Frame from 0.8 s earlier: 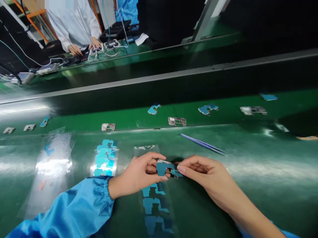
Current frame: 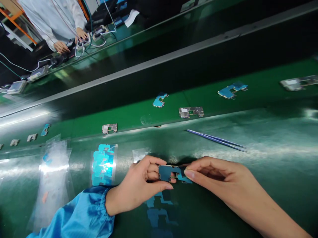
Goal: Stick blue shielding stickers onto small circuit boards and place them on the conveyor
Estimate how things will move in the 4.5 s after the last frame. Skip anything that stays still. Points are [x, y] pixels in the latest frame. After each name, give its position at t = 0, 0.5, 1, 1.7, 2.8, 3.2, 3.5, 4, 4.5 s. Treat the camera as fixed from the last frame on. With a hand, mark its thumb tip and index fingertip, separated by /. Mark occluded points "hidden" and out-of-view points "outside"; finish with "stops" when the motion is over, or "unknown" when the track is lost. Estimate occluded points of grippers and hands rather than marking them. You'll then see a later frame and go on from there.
small circuit board: [172, 173] [173, 172] [175, 171] [177, 170] [181, 172] [185, 177] [185, 194] [102, 124] [105, 128]
blue shielding sticker: [169, 173] [170, 171] [173, 170] [175, 170] [178, 171] [182, 175] [183, 191] [102, 124] [105, 128]
blue shielding sticker: [146, 190] [146, 190] [146, 190] [146, 190] [146, 190] [146, 190] [146, 190] [146, 190] [157, 186]
left hand: [177, 190]/[163, 167] [175, 190]/[163, 166] [174, 187]/[164, 165] [174, 187]/[166, 166] [165, 171]/[169, 169] [168, 171]/[165, 167] [169, 174]/[154, 162] [117, 128]/[114, 122] [153, 185]/[149, 178]
right hand: [183, 169]/[186, 176] [184, 169]/[185, 176] [185, 169]/[186, 178] [185, 168]/[185, 178] [186, 167]/[186, 177] [185, 166]/[196, 170] [197, 158]/[192, 161] [160, 182]/[152, 174] [167, 186]/[158, 181]

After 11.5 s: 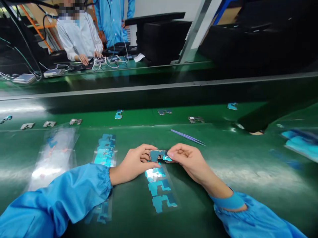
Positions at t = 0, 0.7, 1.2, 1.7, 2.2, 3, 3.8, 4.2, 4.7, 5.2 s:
left hand: [162, 169]/[156, 151] [161, 168]/[157, 151] [161, 167]/[157, 151] [160, 163]/[157, 152] [156, 151]/[159, 151] stops

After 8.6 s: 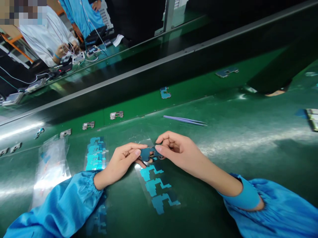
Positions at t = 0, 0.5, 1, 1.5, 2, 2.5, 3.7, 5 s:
small circuit board: [151, 153] [152, 155] [149, 154] [150, 148] [149, 152] [149, 155] [148, 155] [148, 160]
blue shielding sticker: [149, 153] [150, 154] [146, 155] [148, 147] [149, 152] [150, 158] [151, 151] [148, 159]
left hand: [144, 151]/[149, 148] [145, 152]/[150, 149] [144, 151]/[149, 148] [142, 149]/[145, 143] [146, 159]/[146, 145] [147, 166]/[147, 150] [137, 156]/[145, 147] [137, 161]/[145, 152]
right hand: [154, 148]/[157, 146] [148, 154]/[153, 154] [150, 151]/[151, 155] [159, 143]/[160, 142] [157, 148]/[161, 150] [154, 154]/[160, 159] [161, 147]/[166, 145] [159, 155]/[165, 160]

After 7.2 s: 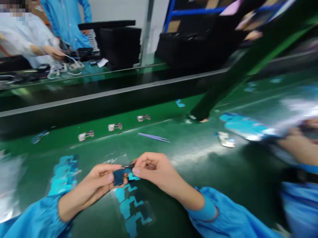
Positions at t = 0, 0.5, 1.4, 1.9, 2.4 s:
right hand: [132, 173]/[137, 171] [132, 179]/[136, 167] [132, 172]/[134, 177] stops

